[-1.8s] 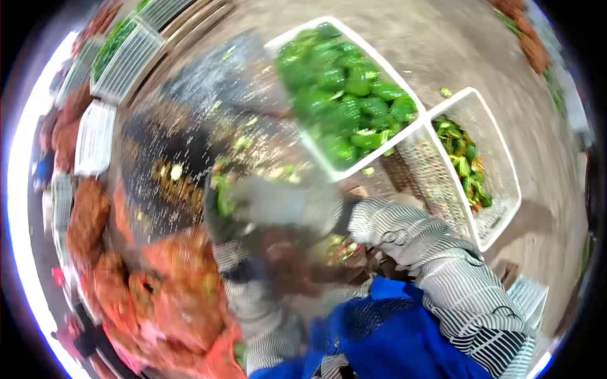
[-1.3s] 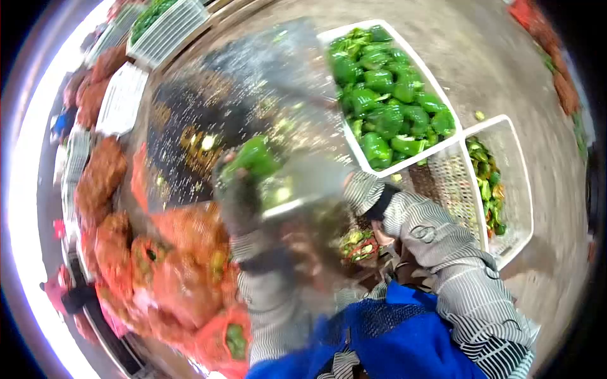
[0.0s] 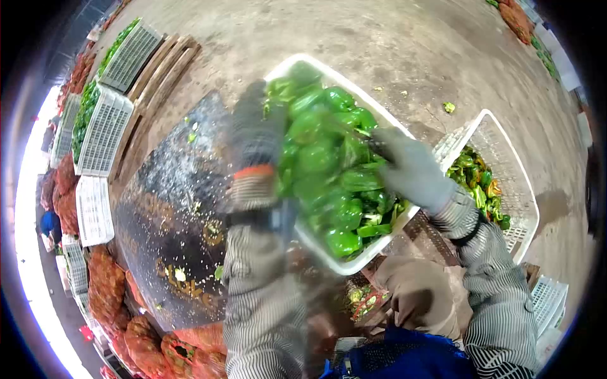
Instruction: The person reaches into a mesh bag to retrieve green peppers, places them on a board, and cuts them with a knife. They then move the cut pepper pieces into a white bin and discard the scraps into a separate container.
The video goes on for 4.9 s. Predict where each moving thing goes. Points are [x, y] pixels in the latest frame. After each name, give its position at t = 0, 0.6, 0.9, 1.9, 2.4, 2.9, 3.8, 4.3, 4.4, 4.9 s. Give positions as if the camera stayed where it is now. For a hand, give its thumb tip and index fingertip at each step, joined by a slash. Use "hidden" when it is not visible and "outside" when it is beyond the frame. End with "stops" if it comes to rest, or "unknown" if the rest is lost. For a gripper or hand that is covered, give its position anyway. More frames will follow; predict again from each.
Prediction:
knife: hidden hidden [211, 289] outside hidden hidden [232, 246] stops
green bell pepper: hidden [278, 170] outside outside [223, 355] [271, 263] hidden hidden hidden hidden
left hand: [281, 106]/[260, 86] [287, 180]/[260, 157] outside/[222, 361] outside [219, 366]/[206, 347] [256, 255]/[248, 234] [292, 196]/[277, 175] [280, 202]/[263, 181] stops
right hand: [381, 166]/[377, 143] [358, 237]/[350, 179] outside/[264, 357] outside [268, 302]/[242, 278] [290, 282]/[246, 255] [305, 199]/[294, 172] [257, 118]/[255, 103] [258, 119]/[256, 107] [285, 127]/[276, 107]

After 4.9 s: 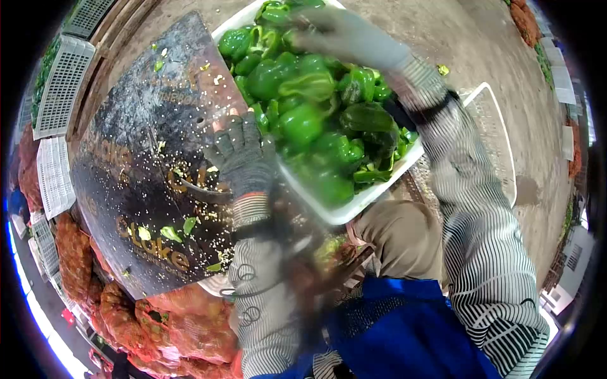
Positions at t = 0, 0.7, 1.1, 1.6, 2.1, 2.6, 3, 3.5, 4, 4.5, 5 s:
left hand: [267, 134]/[249, 109] [270, 132]/[247, 108] [272, 132]/[253, 104] [265, 134]/[245, 111] [265, 132]/[243, 109] [270, 130]/[242, 109] [264, 132]/[242, 110] [333, 152]/[322, 125] [325, 147]/[313, 121] [329, 150]/[316, 131] [326, 150]/[304, 131]
right hand: [296, 40]/[284, 19] outside [268, 59]/[268, 47] [277, 132]/[280, 128] [301, 55]/[295, 39] [338, 72]/[334, 52] [354, 86]/[352, 60] [375, 115]/[362, 96] outside [328, 83]/[332, 79] [305, 112]/[293, 77]

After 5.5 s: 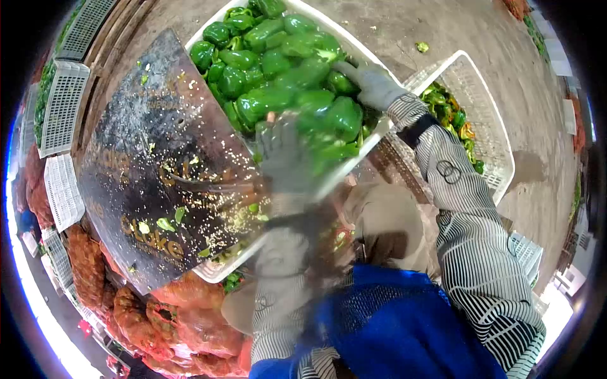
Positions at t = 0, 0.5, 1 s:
green bell pepper: [343, 82] [341, 32] outside
left hand: [308, 134]/[295, 108] [298, 119]/[263, 101] [209, 61]/[177, 47]
right hand: [361, 89]/[337, 63] [347, 33]/[340, 19] [251, 23]/outside

